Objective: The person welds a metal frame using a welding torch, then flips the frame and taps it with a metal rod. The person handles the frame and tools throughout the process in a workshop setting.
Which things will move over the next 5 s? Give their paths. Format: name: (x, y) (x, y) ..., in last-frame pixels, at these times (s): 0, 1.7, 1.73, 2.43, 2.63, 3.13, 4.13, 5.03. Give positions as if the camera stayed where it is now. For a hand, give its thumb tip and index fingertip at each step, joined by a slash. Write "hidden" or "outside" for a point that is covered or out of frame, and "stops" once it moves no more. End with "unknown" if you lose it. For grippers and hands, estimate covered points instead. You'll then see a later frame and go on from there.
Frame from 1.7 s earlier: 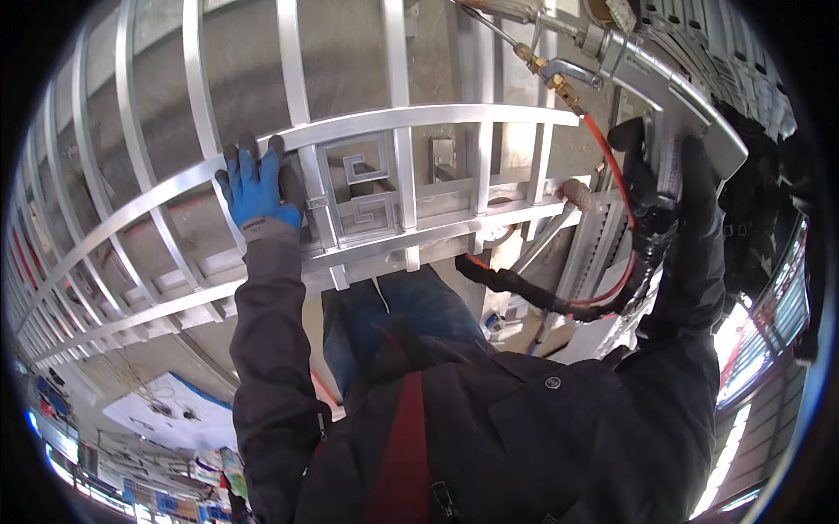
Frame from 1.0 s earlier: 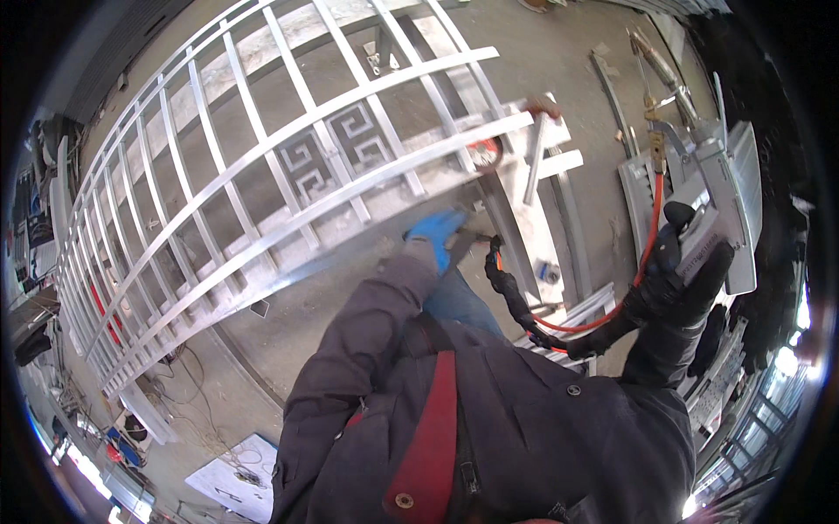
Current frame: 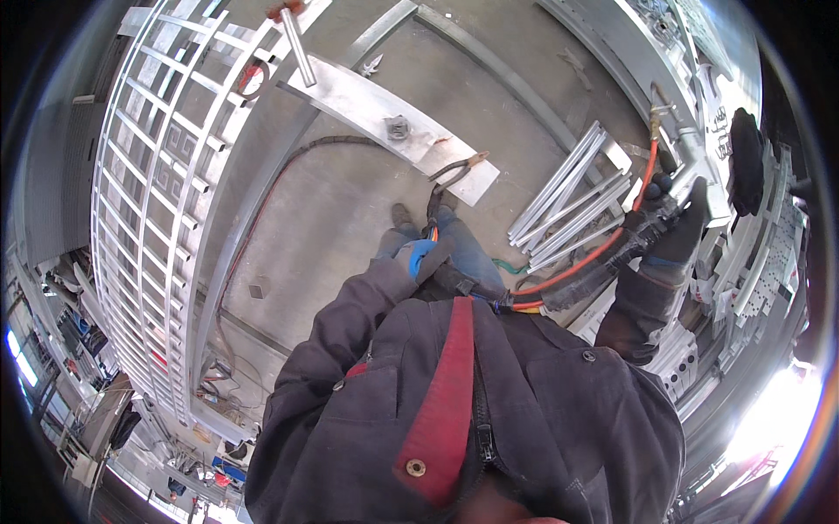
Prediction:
silver welding torch: (695, 160) hidden hidden hidden hidden outside (153, 57) (154, 62)
black wrapped torch cable with orange hose: (465, 286) (529, 38) (524, 35) outside outside outside (177, 14) (173, 23)
left hand: (452, 245)/(448, 267) (460, 7)/(486, 18) (453, 4)/(480, 13) outside outside outside (180, 105)/(173, 120) (182, 103)/(177, 118)

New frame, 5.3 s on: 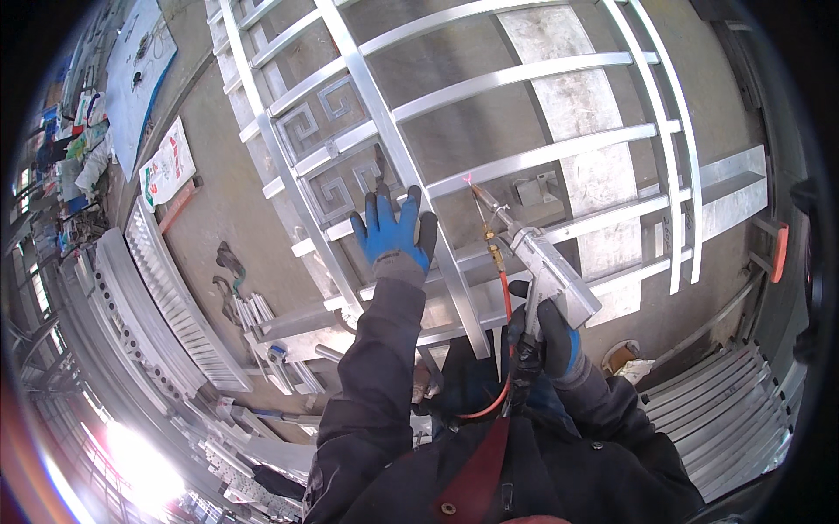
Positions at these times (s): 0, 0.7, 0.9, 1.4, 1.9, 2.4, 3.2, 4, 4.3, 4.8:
silver welding torch: (548, 269) (556, 301) (556, 315) (548, 334) (549, 332) (538, 326) stops
black wrapped torch cable with orange hose: (465, 414) (481, 435) (479, 439) (466, 452) (476, 447) (483, 437) (479, 434) stops
left hand: (430, 217)/(417, 190) (436, 276)/(425, 255) (442, 284)/(436, 262) (455, 291)/(451, 266) (459, 291)/(451, 266) (459, 292)/(450, 265) (474, 293)/(442, 261) (464, 291)/(441, 262) stops
right hand: (542, 301)/(516, 288) (556, 326)/(523, 322) (554, 341)/(522, 342) (547, 358)/(518, 345) (545, 357)/(522, 348) (529, 353)/(513, 344) (528, 355)/(513, 357) (529, 356)/(509, 351) (527, 352)/(513, 350) (529, 356)/(518, 348)

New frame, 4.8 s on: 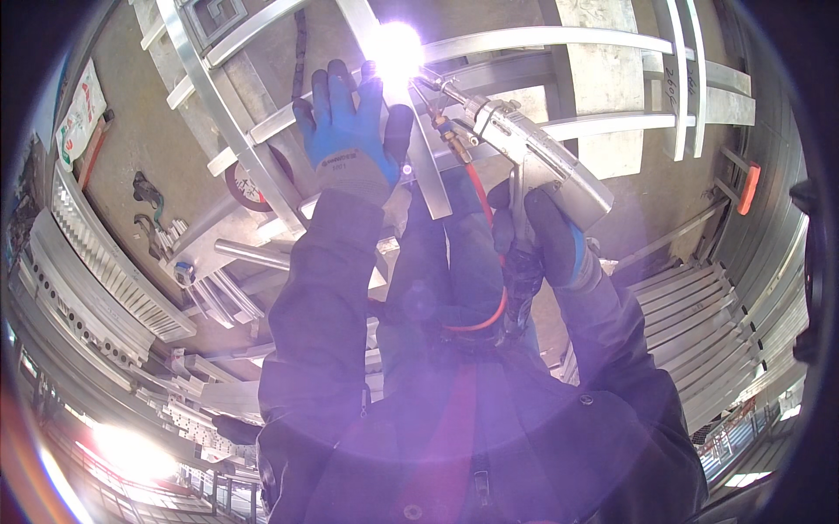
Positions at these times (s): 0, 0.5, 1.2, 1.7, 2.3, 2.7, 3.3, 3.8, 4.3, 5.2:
silver welding torch: (535, 151) (548, 178) (547, 255) (537, 252) (535, 246) (538, 249) (538, 261) (532, 298) (420, 320) (409, 295)
black wrapped torch cable with orange hose: (446, 337) (454, 346) (444, 377) (452, 368) (454, 366) (454, 365) (455, 366) (387, 348) (434, 356) (430, 335)
left hand: (404, 107)/(373, 66) (405, 108)/(372, 67) (420, 175)/(398, 137) (424, 172)/(383, 126) (424, 172)/(384, 126) (422, 170)/(387, 127) (421, 171)/(383, 127) (441, 328)/(441, 305) (454, 376)/(441, 342) (461, 381)/(464, 365)
right hand: (524, 198)/(502, 188) (548, 211)/(506, 209) (542, 282)/(508, 269) (523, 282)/(506, 273) (523, 277)/(504, 272) (529, 278)/(506, 276) (533, 289)/(505, 280) (509, 343)/(496, 319) (406, 365)/(420, 333) (403, 335)/(422, 298)

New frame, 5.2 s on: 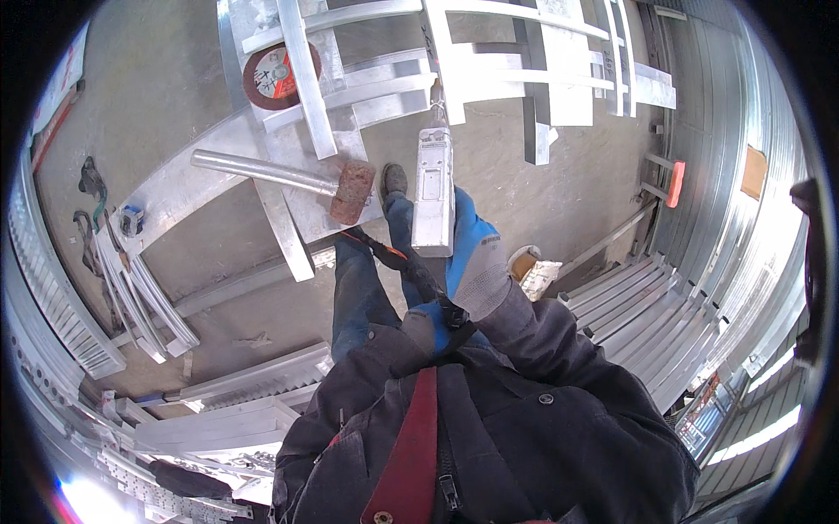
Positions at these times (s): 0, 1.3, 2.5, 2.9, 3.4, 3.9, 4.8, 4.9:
silver welding torch: (434, 183) (429, 169) (424, 170) (424, 175) (471, 203) (652, 229) (660, 268) (654, 268)
black wrapped torch cable with orange hose: (426, 284) (425, 276) (417, 277) (416, 278) (419, 285) (466, 279) (544, 273) (539, 266)
silver metal railing frame: (452, 20) (452, 20) (452, 20) (452, 20) (452, 20) (452, 20) outside outside
left hand: (470, 329)/(466, 318) (472, 317)/(464, 306) (463, 320)/(447, 307) (458, 322)/(442, 318) (472, 353)/(467, 337) (446, 272)/(436, 252) (415, 110)/(404, 120) (424, 115)/(408, 120)
right hand: (424, 237)/(447, 188) (412, 225)/(450, 169) (418, 221)/(446, 189) (420, 226)/(444, 197) (449, 259)/(467, 214) (638, 249)/(621, 220) (640, 281)/(636, 257) (634, 277)/(630, 259)

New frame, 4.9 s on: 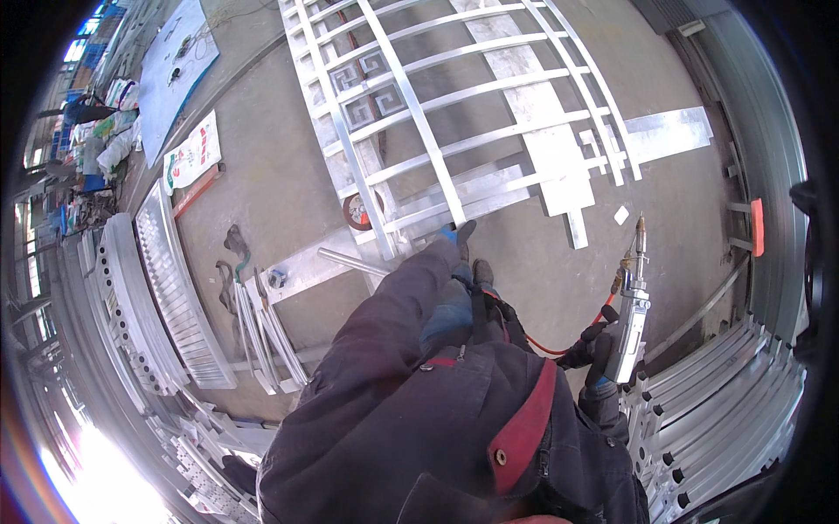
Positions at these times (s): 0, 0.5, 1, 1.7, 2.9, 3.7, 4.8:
silver welding torch: (632, 321) (615, 317) (641, 319) (648, 272) (574, 345) (554, 345) (417, 321)
black wrapped torch cable with orange hose: (511, 325) (507, 318) (534, 316) (508, 332) (476, 413) (455, 416) (373, 426)
silver metal railing frame: (433, 59) (424, 61) outside (437, 61) stops
left hand: (470, 224)/(464, 227) (473, 229)/(463, 232) (466, 221)/(450, 225) (497, 355)/(495, 339) (453, 406)/(454, 408) (427, 406)/(435, 411) (335, 418)/(357, 421)
right hand: (603, 331)/(609, 317) (578, 322)/(586, 308) (606, 327)/(612, 313) (628, 282)/(622, 274) (576, 334)/(567, 334) (536, 348)/(533, 345) (403, 333)/(397, 334)

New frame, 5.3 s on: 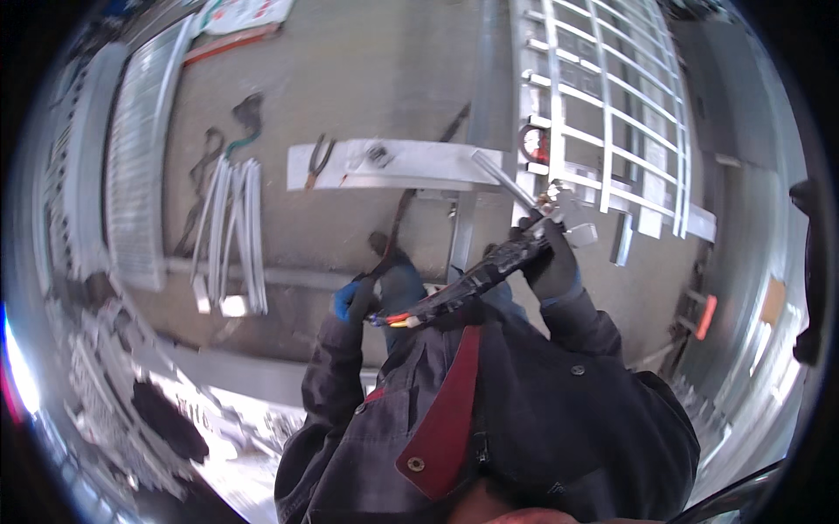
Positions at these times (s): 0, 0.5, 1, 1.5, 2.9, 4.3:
silver welding torch: (566, 219) (351, 176) (311, 131) (365, 108) (390, 29) (439, 79)
black wrapped torch cable with orange hose: (393, 320) (219, 292) (216, 272) (229, 188) (293, 104) (355, 121)
left hand: (367, 285)/(372, 307) (188, 264)/(197, 279) (186, 251)/(199, 267) (205, 162)/(215, 175) (335, 59)/(338, 67) (420, 91)/(413, 93)
right hand: (552, 225)/(537, 215) (327, 172)/(312, 176) (279, 138)/(279, 141) (339, 101)/(330, 110) (369, 26)/(363, 32) (483, 251)/(486, 253)

